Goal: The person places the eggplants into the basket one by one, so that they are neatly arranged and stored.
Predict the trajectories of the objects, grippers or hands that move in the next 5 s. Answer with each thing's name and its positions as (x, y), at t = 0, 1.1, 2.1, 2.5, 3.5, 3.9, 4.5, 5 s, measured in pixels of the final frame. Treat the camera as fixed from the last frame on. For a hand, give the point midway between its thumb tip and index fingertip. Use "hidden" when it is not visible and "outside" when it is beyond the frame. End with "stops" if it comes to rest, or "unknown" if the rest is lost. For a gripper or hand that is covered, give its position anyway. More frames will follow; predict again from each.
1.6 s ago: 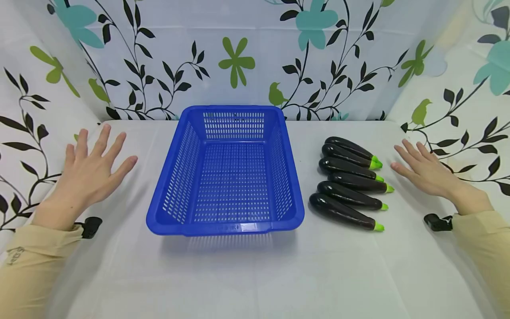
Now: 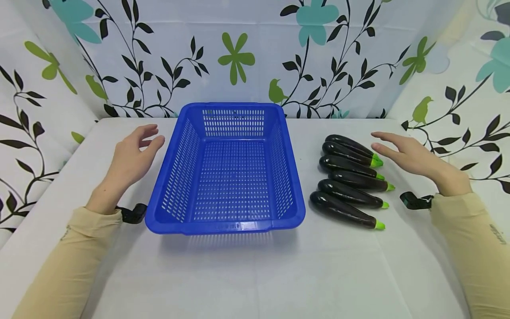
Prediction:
left hand: (155, 130) (172, 139) stops
right hand: (366, 142) (357, 145) (359, 151) (359, 150) (361, 145) (362, 143) (363, 140) (363, 138)

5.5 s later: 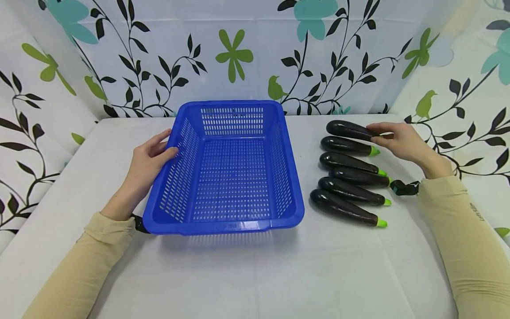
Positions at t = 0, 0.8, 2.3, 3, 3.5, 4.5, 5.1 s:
dark purple eggplant with green stem: (353, 130) (338, 116) (279, 112) (253, 114) (224, 106) (219, 126) (223, 132)
right hand: (364, 133) (351, 116) (290, 111) (262, 110) (234, 102) (226, 121) (230, 129)

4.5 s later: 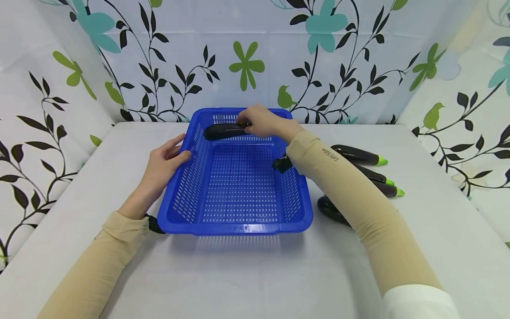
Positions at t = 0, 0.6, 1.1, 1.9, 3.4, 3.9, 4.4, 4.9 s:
dark purple eggplant with green stem: (230, 131) (234, 138) (238, 143) stops
right hand: (237, 127) (241, 135) (244, 141) (247, 141) (247, 115) (273, 102) (298, 109) (324, 126)

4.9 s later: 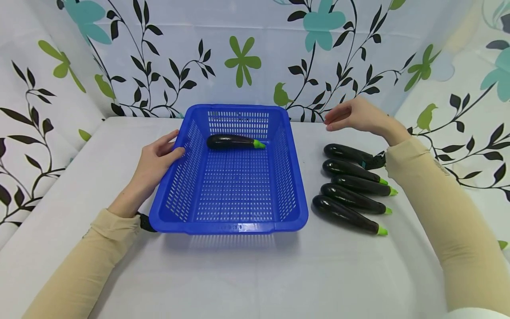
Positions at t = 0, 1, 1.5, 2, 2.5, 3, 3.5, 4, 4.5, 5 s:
dark purple eggplant with green stem: (351, 153) (351, 153) (351, 154) (351, 153) (351, 154) (346, 149) (336, 143) (330, 133) (317, 122) (292, 116)
right hand: (321, 125) (345, 151) (346, 154) (346, 153) (345, 153) (341, 148) (331, 142) (325, 132) (314, 122) (288, 116)

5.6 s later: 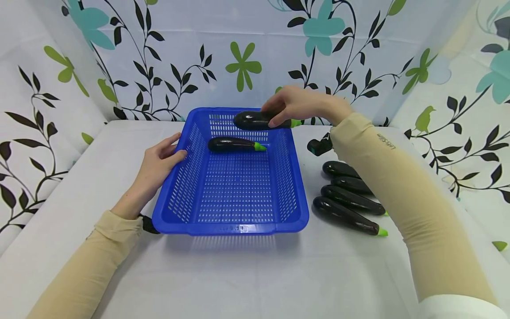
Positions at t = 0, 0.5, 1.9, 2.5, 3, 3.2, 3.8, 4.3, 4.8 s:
dark purple eggplant with green stem: (265, 121) (249, 124) (238, 151) stops
right hand: (260, 120) (245, 124) (229, 151) (230, 152) (230, 150) (229, 147) (227, 144) (231, 133) (251, 111)

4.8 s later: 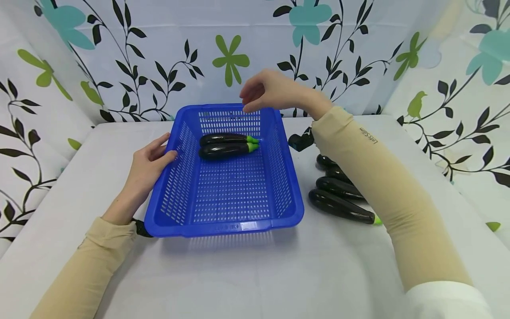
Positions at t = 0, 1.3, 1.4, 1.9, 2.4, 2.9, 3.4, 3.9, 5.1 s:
right hand: (239, 107) (311, 127) (315, 130) (332, 146) (342, 156) (344, 161) stops

